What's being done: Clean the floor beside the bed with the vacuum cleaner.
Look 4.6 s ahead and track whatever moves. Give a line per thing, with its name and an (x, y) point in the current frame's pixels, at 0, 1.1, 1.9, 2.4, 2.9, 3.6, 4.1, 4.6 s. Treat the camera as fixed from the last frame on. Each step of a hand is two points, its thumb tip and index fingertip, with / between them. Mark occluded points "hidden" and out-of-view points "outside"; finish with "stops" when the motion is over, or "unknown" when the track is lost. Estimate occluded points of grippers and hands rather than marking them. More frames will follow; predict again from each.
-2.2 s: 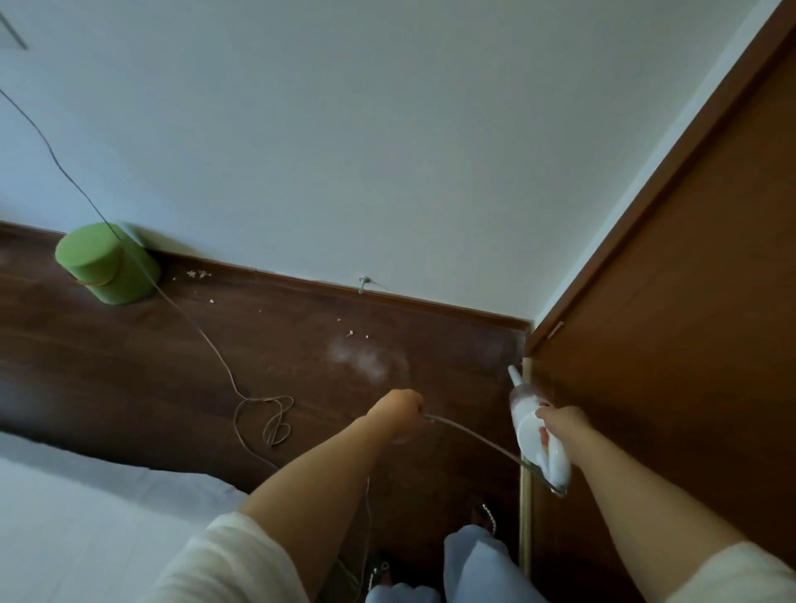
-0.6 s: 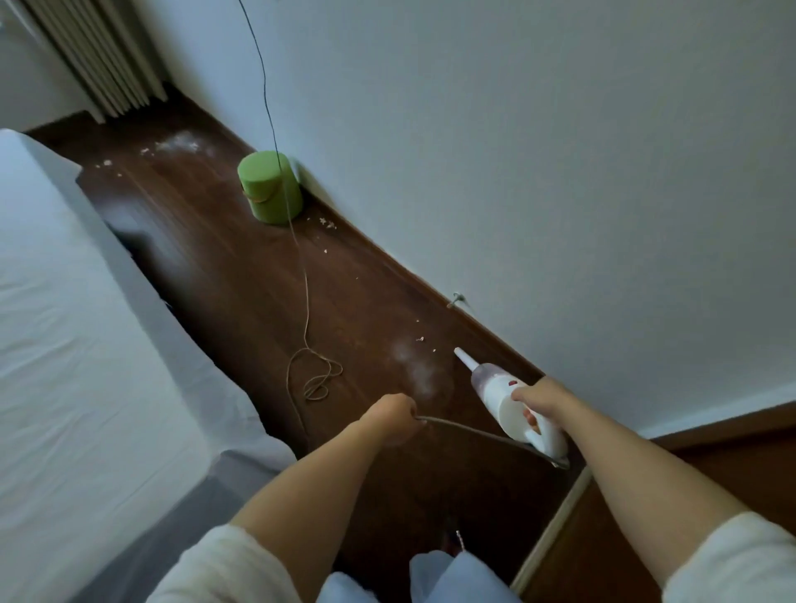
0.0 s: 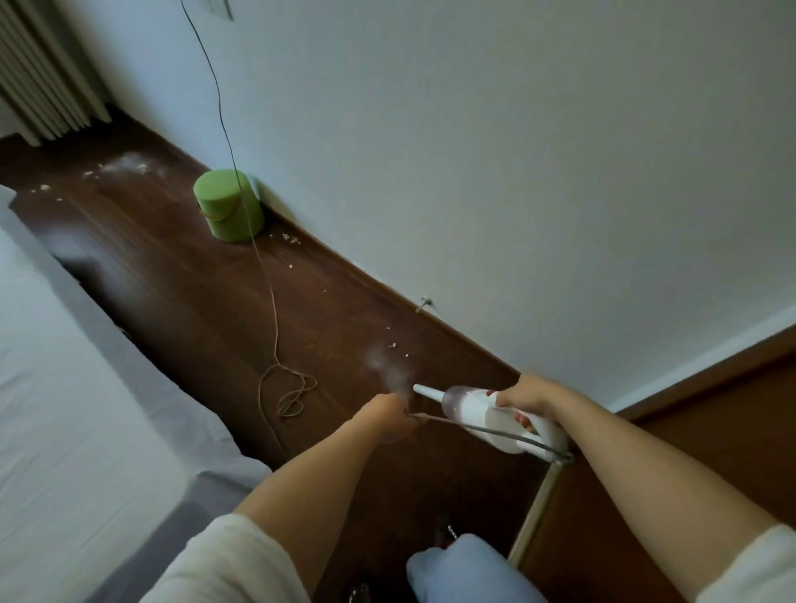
white handheld vacuum cleaner: (488, 416) (480, 339) (484, 354) (465, 338) (501, 440) (483, 419) (441, 383) (431, 484)
gray power cord: (419, 416) (426, 377) (422, 382) (406, 379) (412, 457) (402, 428) (359, 415) (360, 432)
left hand: (426, 416)/(404, 425) (430, 375)/(419, 387) (431, 379)/(415, 392) (410, 375)/(400, 386) (414, 459)/(395, 461) (400, 431)/(390, 435) (360, 414)/(351, 425) (359, 434)/(352, 427)
right hand: (498, 400)/(511, 414) (485, 328)/(492, 333) (494, 340)/(506, 347) (467, 328)/(477, 332) (512, 432)/(527, 433) (492, 408)/(508, 413) (446, 379)/(460, 376) (440, 486)/(453, 498)

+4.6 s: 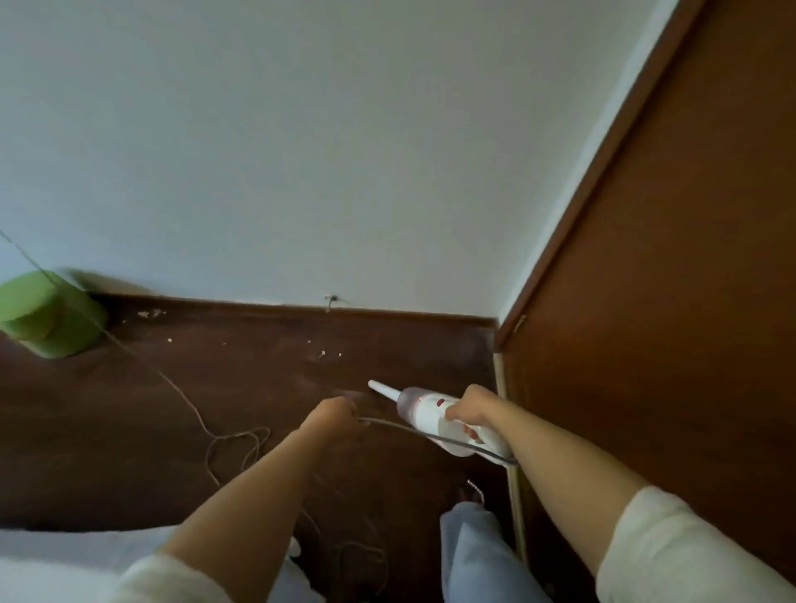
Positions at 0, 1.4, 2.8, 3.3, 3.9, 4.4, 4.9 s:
white handheld vacuum cleaner: (442, 420) (394, 430) (425, 359) (432, 358) (461, 347) (420, 348) (400, 339)
gray power cord: (363, 419) (312, 445) (359, 398) (364, 402) (390, 400) (354, 406) (336, 398)
left hand: (364, 420)/(353, 420) (310, 445)/(301, 451) (363, 397)/(350, 410) (362, 403)/(356, 412) (393, 402)/(383, 413) (351, 407)/(345, 416) (331, 399)/(328, 410)
right hand: (450, 416)/(463, 420) (395, 418)/(415, 413) (431, 342)/(448, 348) (436, 343)/(450, 347) (476, 353)/(475, 348) (432, 355)/(437, 344) (409, 341)/(412, 336)

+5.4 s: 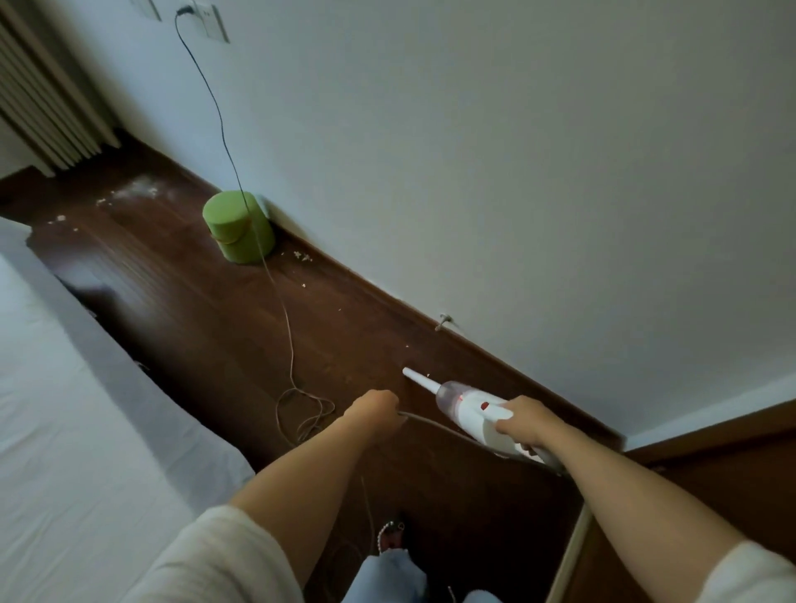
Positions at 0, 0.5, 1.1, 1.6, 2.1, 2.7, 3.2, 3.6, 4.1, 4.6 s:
white handheld vacuum cleaner: (480, 416) (462, 405) (495, 405) (564, 404) (503, 358) (492, 329) (570, 349) (526, 324) (489, 289) (460, 297)
gray power cord: (407, 414) (382, 420) (410, 428) (472, 420) (428, 390) (423, 350) (502, 366) (454, 355) (411, 296) (396, 312)
left hand: (403, 412)/(392, 417) (378, 421)/(372, 424) (409, 429)/(396, 433) (469, 421)/(457, 424) (426, 392)/(415, 398) (422, 349)/(414, 357) (501, 364)/(490, 370) (453, 355)/(443, 363) (410, 294)/(399, 300) (395, 311)/(387, 319)
right hand: (499, 420)/(501, 408) (480, 400)/(483, 398) (508, 399)/(513, 398) (578, 399)/(580, 397) (516, 355)/(521, 350) (504, 326)/(508, 321) (587, 350)/(584, 345) (534, 327)/(532, 321) (497, 282)/(487, 281) (467, 294)/(468, 291)

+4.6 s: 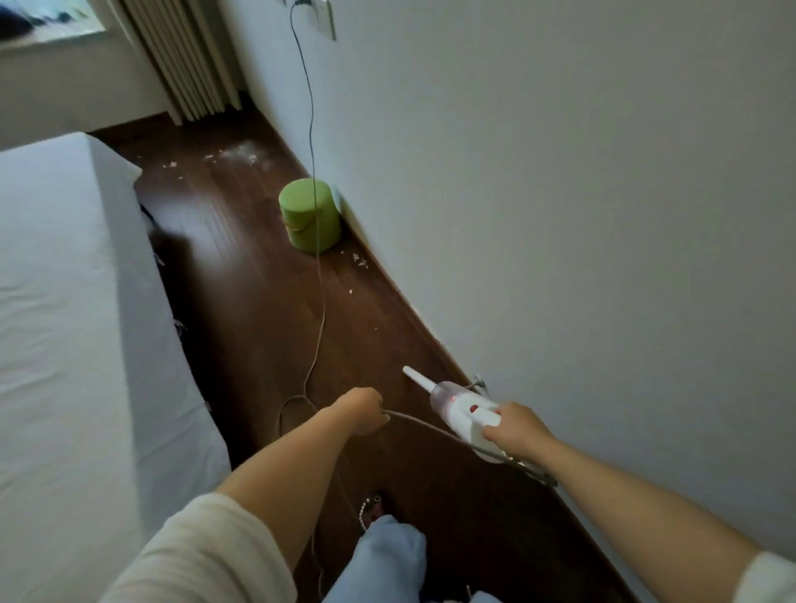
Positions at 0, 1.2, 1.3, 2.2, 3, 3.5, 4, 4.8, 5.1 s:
white handheld vacuum cleaner: (474, 420) (349, 274) (348, 264) (371, 204) (365, 200) (359, 195) (346, 194) (357, 191) (340, 195)
gray power cord: (389, 413) (274, 299) (275, 287) (314, 203) (303, 203) (293, 210) (280, 216) (296, 216) (287, 215)
left hand: (387, 414)/(379, 416) (272, 299)/(269, 308) (272, 287)/(271, 296) (313, 203)/(309, 213) (302, 204)/(299, 214) (291, 211)/(290, 221) (278, 215)/(278, 225) (294, 215)/(293, 225) (286, 216)/(284, 226)
right hand: (481, 424)/(488, 414) (356, 275)/(365, 279) (355, 265)/(364, 268) (378, 195)/(383, 201) (369, 194)/(376, 201) (359, 192)/(366, 197) (348, 189)/(356, 195) (362, 185)/(368, 190) (347, 185)/(353, 189)

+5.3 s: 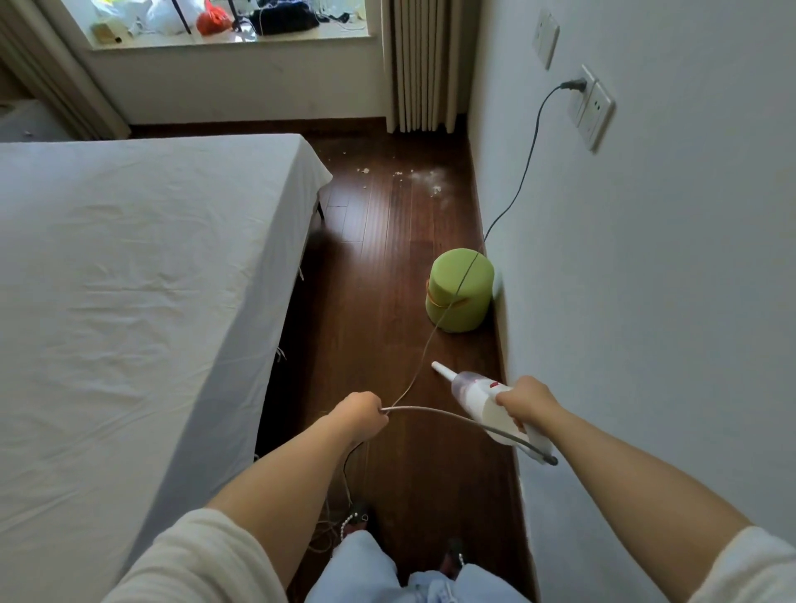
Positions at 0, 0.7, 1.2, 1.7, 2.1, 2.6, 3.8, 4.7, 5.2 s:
white handheld vacuum cleaner: (490, 407) (464, 383) (442, 364) (396, 323) (375, 300) (357, 267) (402, 157) (395, 136) (435, 127)
gray power cord: (389, 409) (378, 394) (347, 376) (318, 327) (303, 310) (282, 270) (334, 152) (341, 129) (372, 119)
left hand: (386, 412)/(380, 416) (376, 400)/(369, 403) (347, 376)/(339, 385) (318, 322)/(311, 331) (302, 305)/(298, 316) (280, 268)/(276, 280) (331, 148)/(329, 154) (338, 125)/(337, 133) (369, 114)/(368, 121)
right hand: (503, 399)/(509, 403) (477, 361)/(486, 372) (451, 358)/(461, 365) (409, 311)/(414, 319) (385, 293)/(389, 299) (362, 256)/(373, 265) (403, 152)/(403, 157) (399, 130)/(407, 137) (435, 121)/(443, 131)

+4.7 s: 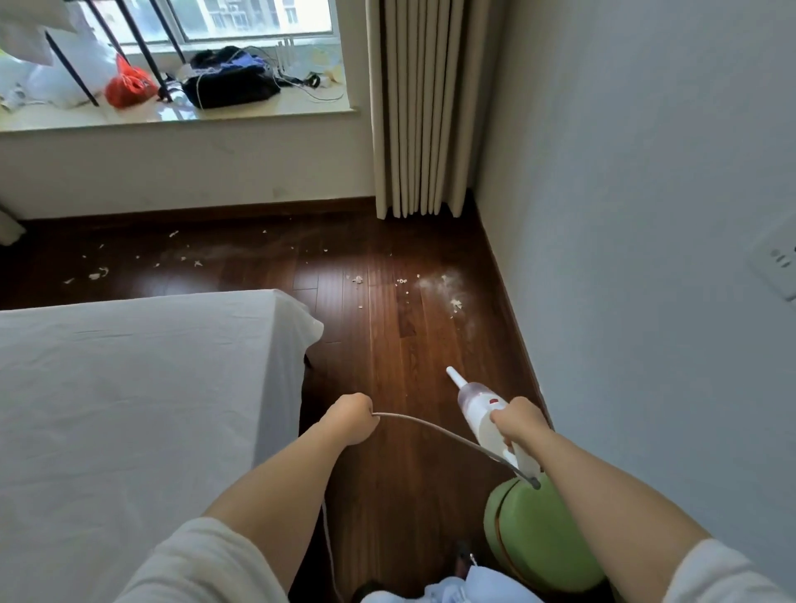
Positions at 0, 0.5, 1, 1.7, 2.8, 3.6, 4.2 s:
white handheld vacuum cleaner: (489, 421) (545, 376) (508, 318) (519, 300) (517, 298) (556, 297) (493, 288)
gray power cord: (381, 414) (431, 369) (414, 300) (449, 279) (452, 281) (466, 286) (424, 283)
left hand: (376, 412)/(371, 416) (428, 366)/(423, 370) (412, 295)/(405, 301) (445, 276)/(439, 284) (450, 277)/(443, 286) (464, 282)/(457, 288) (422, 280)/(417, 288)
right hand: (500, 419)/(508, 418) (550, 372)/(559, 379) (512, 313)/(523, 323) (535, 287)/(539, 299) (530, 289)/(534, 298) (563, 288)/(568, 298) (499, 281)/(507, 287)

